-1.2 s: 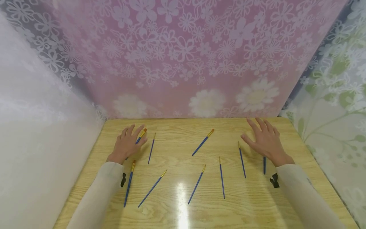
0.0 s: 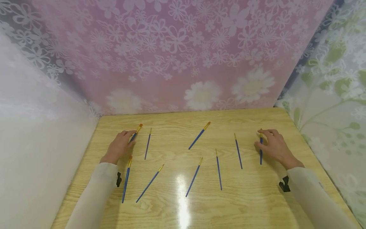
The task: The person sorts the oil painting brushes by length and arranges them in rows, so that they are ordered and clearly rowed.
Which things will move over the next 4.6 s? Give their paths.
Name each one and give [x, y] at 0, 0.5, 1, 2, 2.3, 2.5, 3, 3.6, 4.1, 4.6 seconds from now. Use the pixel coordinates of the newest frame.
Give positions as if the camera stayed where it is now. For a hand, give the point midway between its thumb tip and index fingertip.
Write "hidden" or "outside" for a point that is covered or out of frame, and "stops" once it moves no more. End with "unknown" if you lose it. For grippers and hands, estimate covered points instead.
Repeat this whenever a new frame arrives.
blue wide flat paintbrush: [134, 135] [133, 136] [134, 137] [134, 136] [137, 135] [140, 134] [149, 135] [164, 132] [170, 131] [172, 131]
left hand: [140, 136] [139, 136] [139, 137] [139, 136] [142, 135] [145, 134] [157, 131] [170, 130] [176, 129] [178, 129]

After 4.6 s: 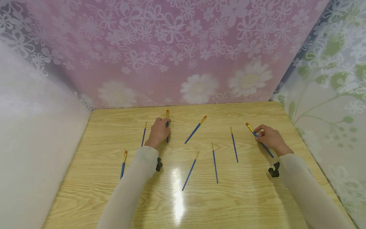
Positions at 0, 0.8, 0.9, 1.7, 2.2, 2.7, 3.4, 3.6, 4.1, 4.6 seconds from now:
blue medium flat paintbrush: [260, 140] [259, 140] [259, 140] [258, 140] [256, 135] [238, 130] [209, 124] [202, 123] [188, 124] [179, 123]
left hand: [174, 123] [167, 124] [163, 124] [150, 133] stops
right hand: [258, 135] [258, 134] [258, 134] [257, 135] [255, 132] [238, 124] [209, 121] [203, 121] [190, 122] [181, 121]

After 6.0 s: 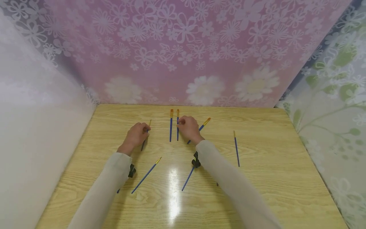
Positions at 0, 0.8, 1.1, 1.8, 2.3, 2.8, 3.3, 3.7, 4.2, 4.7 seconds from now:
blue broad paintbrush: [200, 130] [200, 130] [199, 131] [200, 129] [202, 128] [202, 128] [196, 126] [190, 125] [185, 124] [183, 125]
right hand: [182, 123] [200, 127] [201, 130] [202, 129] [205, 127] [206, 128] [199, 124] [191, 124] [186, 125] [185, 125]

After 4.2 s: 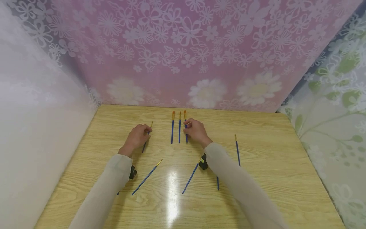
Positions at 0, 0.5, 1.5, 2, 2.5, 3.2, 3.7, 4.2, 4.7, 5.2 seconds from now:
blue thin paintbrush: [148, 137] [148, 137] [148, 137] [148, 137] [147, 137] [144, 134] [143, 135] [149, 139] [167, 162] [171, 168]
left hand: [155, 133] [155, 133] [155, 133] [155, 133] [155, 133] [151, 132] [147, 135] [155, 136] [174, 155] [177, 164]
right hand: [187, 127] [187, 127] [215, 132] [233, 139] [238, 148] stops

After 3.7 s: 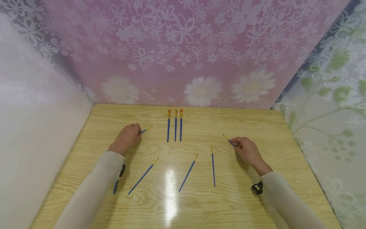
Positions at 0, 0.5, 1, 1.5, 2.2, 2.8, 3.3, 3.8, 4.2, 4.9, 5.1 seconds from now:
blue thin paintbrush: [139, 134] [144, 137] [162, 159] [166, 165] [165, 166] [166, 162] stops
blue thin paintbrush: [189, 172] [189, 172] [189, 172] [189, 172] [189, 172] [189, 172] [189, 171] [190, 173] [191, 174] [184, 168] [180, 168]
left hand: [143, 134] [151, 134] [170, 153] [174, 162] [173, 164] [179, 164] [196, 166] [199, 168] [197, 168] [192, 160] [187, 161]

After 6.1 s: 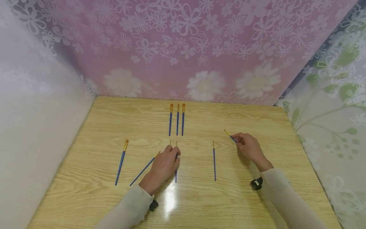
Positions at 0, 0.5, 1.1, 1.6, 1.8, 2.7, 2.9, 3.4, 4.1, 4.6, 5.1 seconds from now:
blue thin paintbrush: [145, 168] [145, 168] [145, 168] [145, 167] [145, 166] [144, 164] [144, 163] [150, 163] [173, 160] [182, 162] [183, 161]
left hand: [183, 156] [175, 152] [156, 160] [152, 166] [151, 165] [150, 163] [150, 162] [158, 159] [180, 157] [190, 160] [189, 159]

